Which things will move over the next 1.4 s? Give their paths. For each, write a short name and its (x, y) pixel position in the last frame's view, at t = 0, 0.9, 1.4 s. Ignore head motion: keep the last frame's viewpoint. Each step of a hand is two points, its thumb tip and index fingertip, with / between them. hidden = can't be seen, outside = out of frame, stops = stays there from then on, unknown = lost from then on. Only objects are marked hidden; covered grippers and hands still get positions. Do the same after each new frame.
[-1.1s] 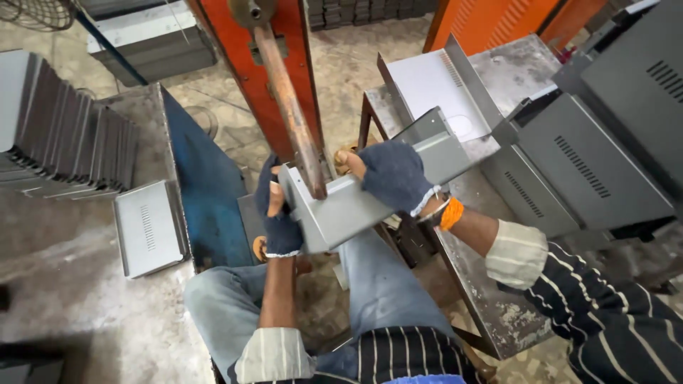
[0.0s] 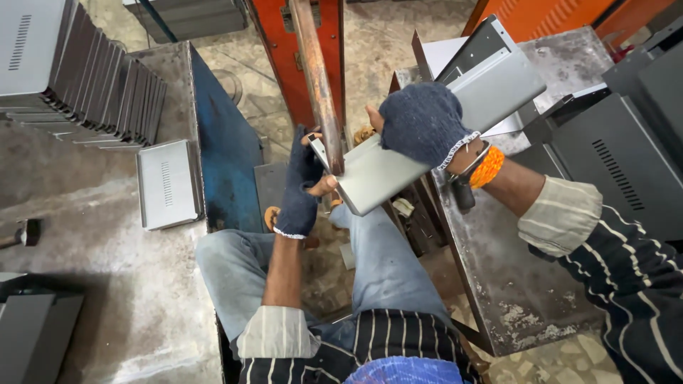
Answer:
gray sheet metal enclosure: (429, 130) (417, 118) (414, 120)
left hand: (336, 179)/(319, 134) (324, 151)/(305, 114) (287, 150)/(312, 138)
right hand: (369, 115)/(399, 129) (357, 90)/(385, 109) (355, 103)/(375, 111)

